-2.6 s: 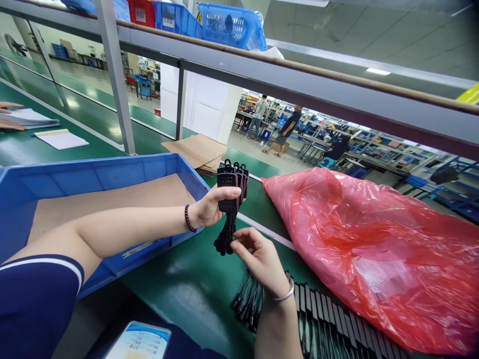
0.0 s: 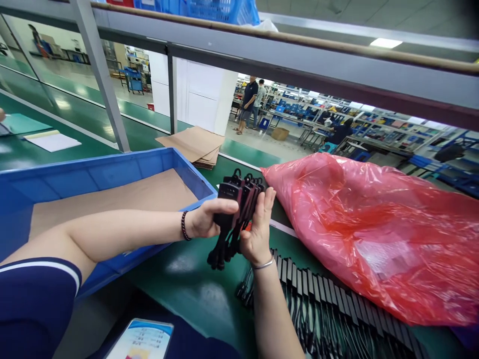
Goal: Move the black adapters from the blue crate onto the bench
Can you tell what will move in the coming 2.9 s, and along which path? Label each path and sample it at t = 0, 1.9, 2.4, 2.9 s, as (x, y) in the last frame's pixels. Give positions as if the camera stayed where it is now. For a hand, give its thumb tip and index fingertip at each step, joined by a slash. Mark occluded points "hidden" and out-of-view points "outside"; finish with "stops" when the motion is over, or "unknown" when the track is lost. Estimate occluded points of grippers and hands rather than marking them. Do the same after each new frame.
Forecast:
bunch of black adapters with cables: (237, 211) (243, 221) (267, 249) (199, 245)
left hand: (235, 206)/(254, 202) (260, 214)/(243, 187) (242, 185)/(241, 178) (171, 264)/(180, 252)

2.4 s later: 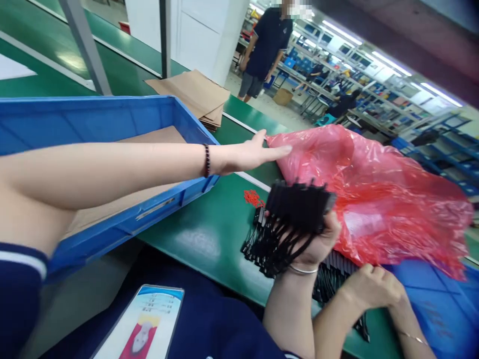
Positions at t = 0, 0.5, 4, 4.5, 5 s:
bunch of black adapters with cables: (292, 221) (215, 213) hidden hidden hidden
large brown cardboard sheet: (123, 184) (123, 184) hidden hidden (146, 132)
left hand: (286, 156)/(271, 146) (195, 233)/(201, 222) unknown
right hand: (326, 214)/(301, 192) (204, 221)/(223, 203) (146, 248)/(145, 208) (163, 223)/(164, 178) (237, 163)/(230, 158)

